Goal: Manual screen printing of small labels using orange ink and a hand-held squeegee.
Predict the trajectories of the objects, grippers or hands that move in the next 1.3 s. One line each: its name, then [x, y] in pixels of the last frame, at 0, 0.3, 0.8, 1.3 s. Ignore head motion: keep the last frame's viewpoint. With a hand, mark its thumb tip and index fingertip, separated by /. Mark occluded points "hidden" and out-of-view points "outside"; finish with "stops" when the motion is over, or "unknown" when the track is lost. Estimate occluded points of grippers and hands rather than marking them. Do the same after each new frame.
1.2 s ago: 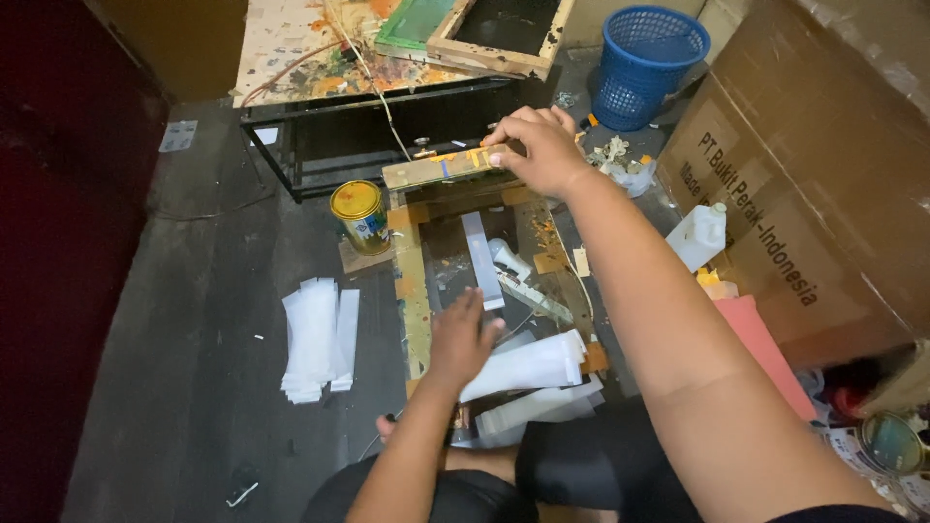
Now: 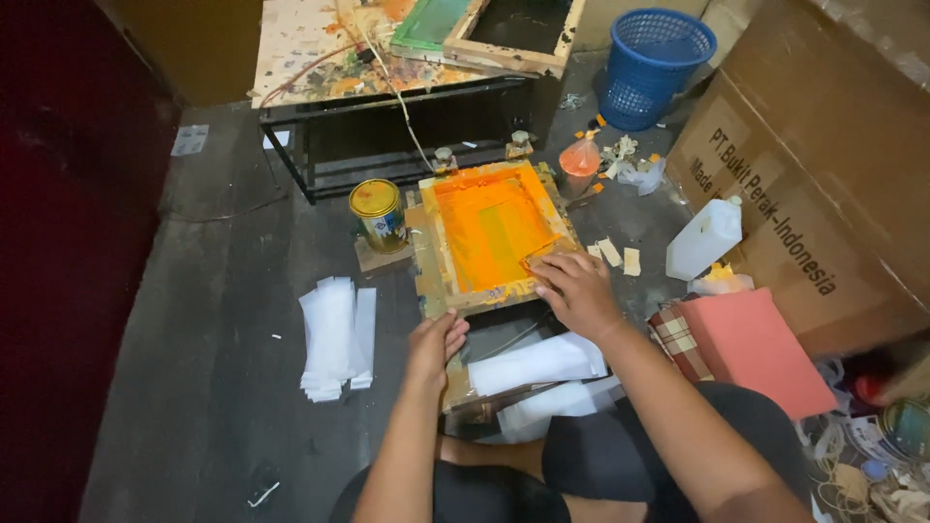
small ink-covered squeegee: [541, 261] [542, 260] [495, 209] [498, 230]
right hand: [536, 287]/[533, 272] [542, 262]/[544, 250] [479, 212]/[484, 210] [494, 246]/[491, 242]

